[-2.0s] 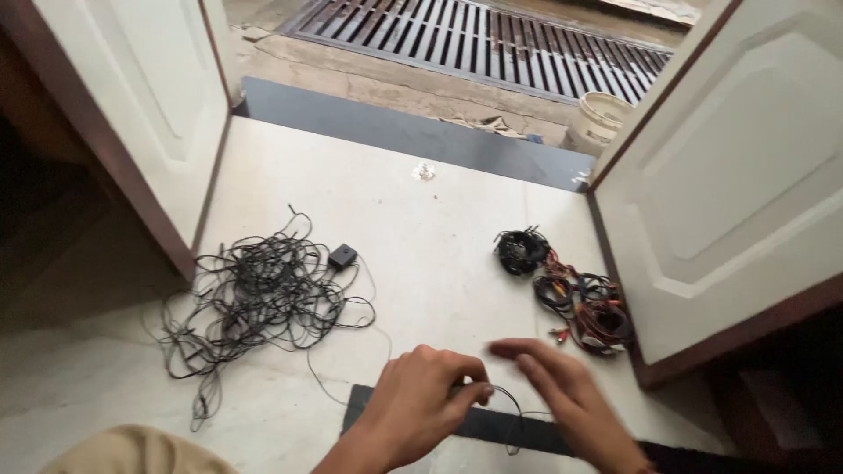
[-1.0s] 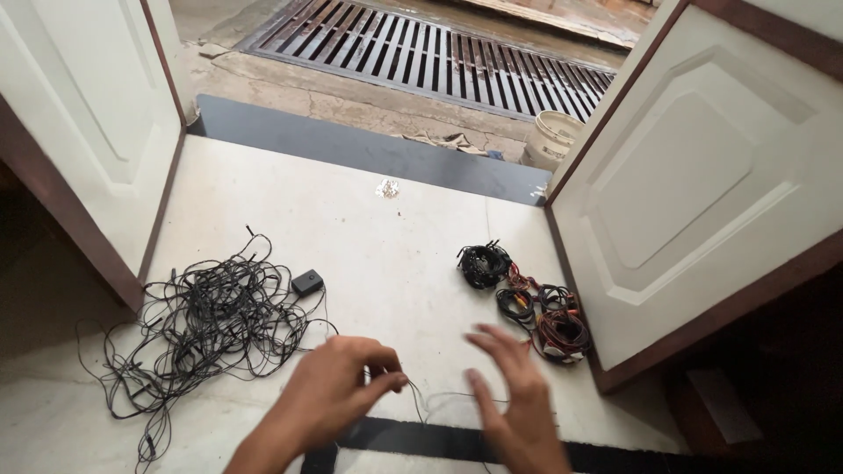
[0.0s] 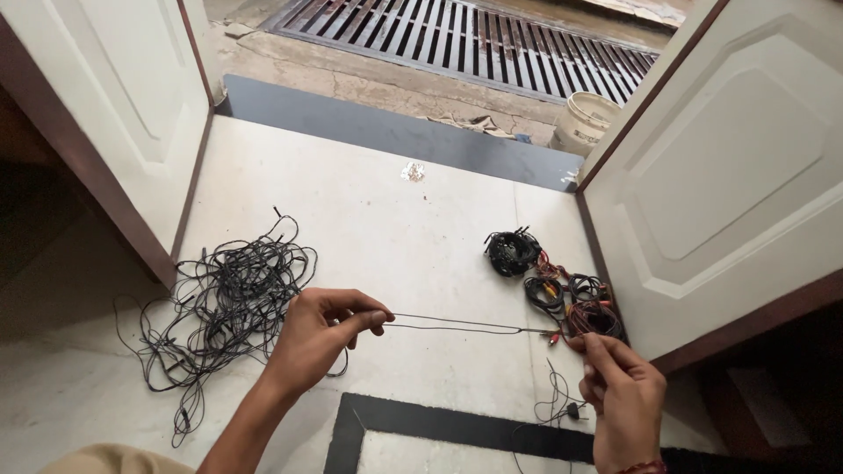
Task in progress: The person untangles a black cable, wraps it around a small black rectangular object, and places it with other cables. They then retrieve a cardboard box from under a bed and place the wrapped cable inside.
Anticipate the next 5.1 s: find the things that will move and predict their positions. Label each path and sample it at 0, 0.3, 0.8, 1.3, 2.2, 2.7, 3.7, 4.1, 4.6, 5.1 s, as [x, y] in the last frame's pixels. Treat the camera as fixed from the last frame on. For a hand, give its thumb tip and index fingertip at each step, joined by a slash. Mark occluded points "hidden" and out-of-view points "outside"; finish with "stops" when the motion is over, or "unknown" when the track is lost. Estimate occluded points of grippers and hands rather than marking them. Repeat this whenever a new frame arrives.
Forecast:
black string-light cable with small control box: [375, 320] [377, 320] [366, 338] [365, 364] [405, 380] [407, 381] [412, 346] [438, 354] [438, 344] [423, 335]
left hand: [380, 318]/[390, 316] [381, 316]/[385, 323] [378, 347]/[370, 354] [387, 329]/[391, 340] [431, 348]/[439, 355] [430, 343]/[444, 357] [411, 329]/[428, 324] [410, 402]/[423, 364] [401, 360]/[405, 353] [441, 366]/[437, 320]
right hand: [589, 336]/[573, 339] [600, 336]/[584, 338] [619, 349]/[612, 349] [574, 349]/[580, 336] [446, 366]/[440, 350] [449, 363]/[448, 341] [468, 348]/[469, 337] [497, 332]/[495, 322] [509, 334]/[508, 323] [497, 336]/[492, 328]

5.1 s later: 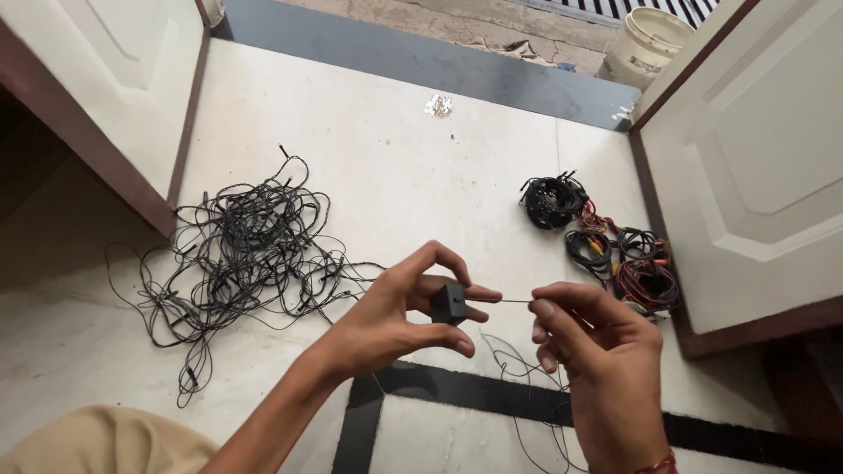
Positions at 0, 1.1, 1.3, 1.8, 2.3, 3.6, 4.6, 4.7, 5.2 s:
black string-light cable with small control box: [449, 304] [462, 307] [464, 309] [466, 313] [469, 322] [459, 315] [389, 285] [387, 290] [382, 299]
left hand: [470, 342]/[467, 287] [486, 359]/[492, 299] [487, 365]/[493, 302] [489, 363]/[499, 304] [488, 371]/[501, 313] [484, 361]/[484, 307] [394, 307]/[397, 280] [394, 312]/[400, 280] [393, 332]/[394, 294]
right hand: [539, 308]/[533, 298] [506, 332]/[538, 317] [507, 334]/[540, 322] [503, 333]/[541, 311] [505, 339]/[549, 308] [497, 326]/[541, 291] [607, 393]/[611, 358] [608, 392]/[616, 372] [724, 383]/[727, 378]

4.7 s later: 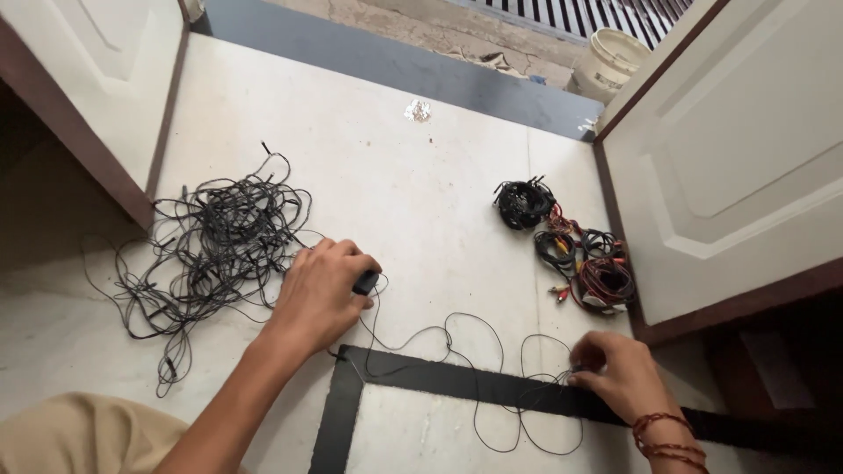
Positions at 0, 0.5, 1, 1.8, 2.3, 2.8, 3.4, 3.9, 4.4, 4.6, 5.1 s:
black string-light cable with small control box: [365, 282] [360, 289] [356, 295] [357, 293] [356, 287] [359, 291] [358, 289] [360, 300] [434, 343] [441, 355] [465, 332]
left hand: [372, 302]/[377, 272] [370, 321]/[372, 285] [557, 414]/[559, 394] [506, 352]/[492, 379] [464, 326]/[445, 353] [460, 324]/[436, 354] [449, 332]/[423, 353] [462, 343]/[439, 359] [459, 333]/[429, 353] [472, 366]/[468, 364] [430, 307]/[439, 307]
right hand: [571, 378]/[578, 359] [669, 364]/[673, 360] [647, 357]/[640, 328] [558, 312]/[534, 305] [604, 295]/[576, 301] [544, 336]/[531, 386] [475, 345]/[484, 397] [543, 275]/[526, 267] [584, 304]/[571, 324] [578, 273]/[551, 257] [509, 327]/[499, 375]

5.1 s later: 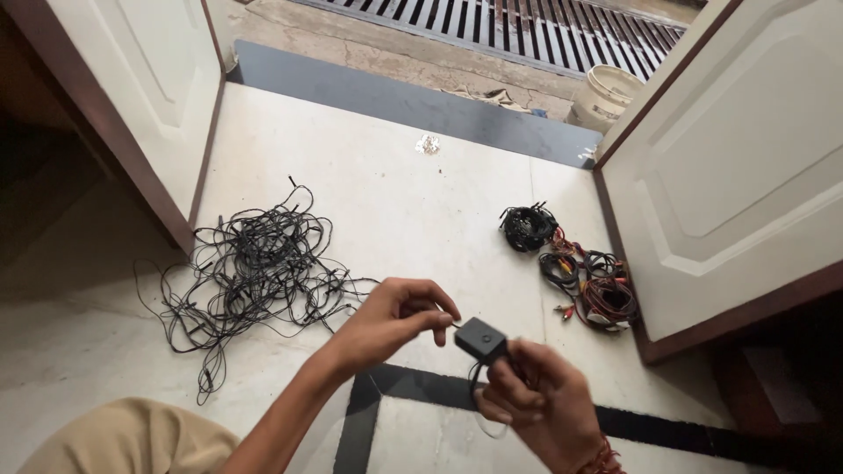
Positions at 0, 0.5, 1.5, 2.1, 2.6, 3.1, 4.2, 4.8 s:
black string-light cable with small control box: [481, 340] [528, 287] [550, 270] [542, 264] [554, 298] [564, 270] [503, 341] [524, 294]
left hand: [449, 319]/[456, 319] [485, 354]/[471, 351] [476, 333]/[454, 354] [468, 333]/[446, 355] [467, 340]/[442, 368] [470, 337]/[443, 360] [449, 332]/[426, 350] [463, 289]/[448, 317]
right hand: [520, 334]/[512, 376] [507, 300]/[493, 305] [622, 298]/[568, 296] [537, 281]/[500, 288] [628, 274]/[546, 263] [619, 286]/[541, 270] [479, 334]/[488, 359] [573, 295]/[553, 299]

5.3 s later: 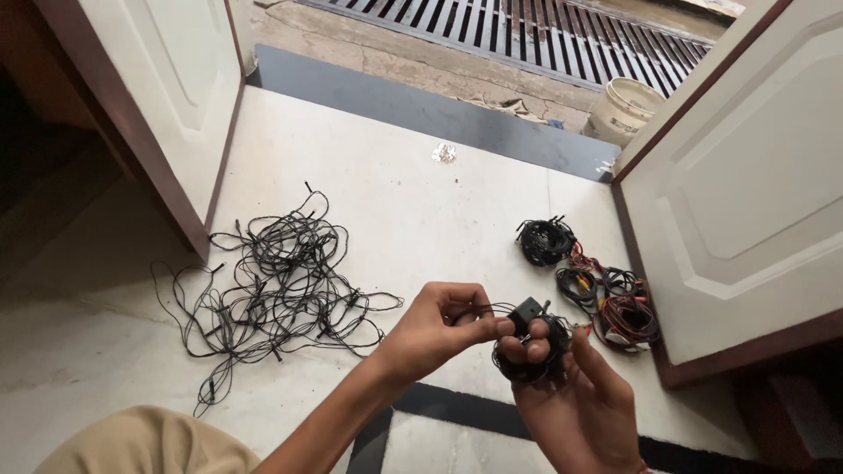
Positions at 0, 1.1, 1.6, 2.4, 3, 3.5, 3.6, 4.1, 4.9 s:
black string-light cable with small control box: [529, 336] [521, 401] [494, 423] [496, 390] [546, 384] [515, 347] [536, 317] [536, 349] [548, 316]
left hand: [508, 326]/[484, 338] [472, 335]/[453, 346] [472, 345]/[453, 359] [475, 334]/[452, 356] [475, 321]/[449, 346] [476, 342]/[456, 364] [483, 354]/[470, 371] [468, 342]/[438, 375] [480, 364]/[464, 376]
right hand: [582, 330]/[541, 333] [548, 340]/[487, 383] [484, 445]/[487, 400] [518, 326]/[475, 385] [638, 301]/[541, 340] [608, 309]/[497, 320] [638, 314]/[530, 289] [613, 317]/[533, 342] [612, 324]/[526, 279]

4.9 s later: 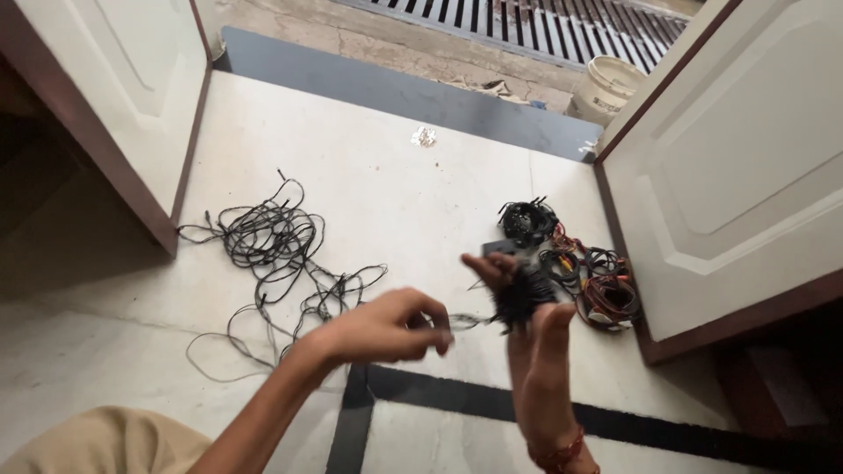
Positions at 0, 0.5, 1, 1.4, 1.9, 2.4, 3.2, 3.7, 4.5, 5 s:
black string-light cable with small control box: [520, 290] [561, 362] [573, 303] [615, 303] [583, 298] [585, 265] [602, 260] [671, 252] [518, 382] [523, 349]
left hand: [454, 341]/[440, 355] [385, 247]/[399, 274] [383, 292]/[391, 289] [301, 222]/[321, 232] [248, 259]/[257, 204] [469, 326]/[467, 353] [453, 327]/[419, 356] [444, 347]/[407, 364] [440, 311]/[407, 334] [423, 282]/[399, 313]
right hand: [581, 293]/[498, 253] [604, 296]/[577, 374] [594, 273]/[568, 319] [635, 265]/[594, 304] [636, 261]/[604, 298] [654, 265]/[644, 267] [620, 260]/[572, 271] [738, 267]/[647, 246] [658, 270]/[548, 245] [639, 288]/[526, 298]

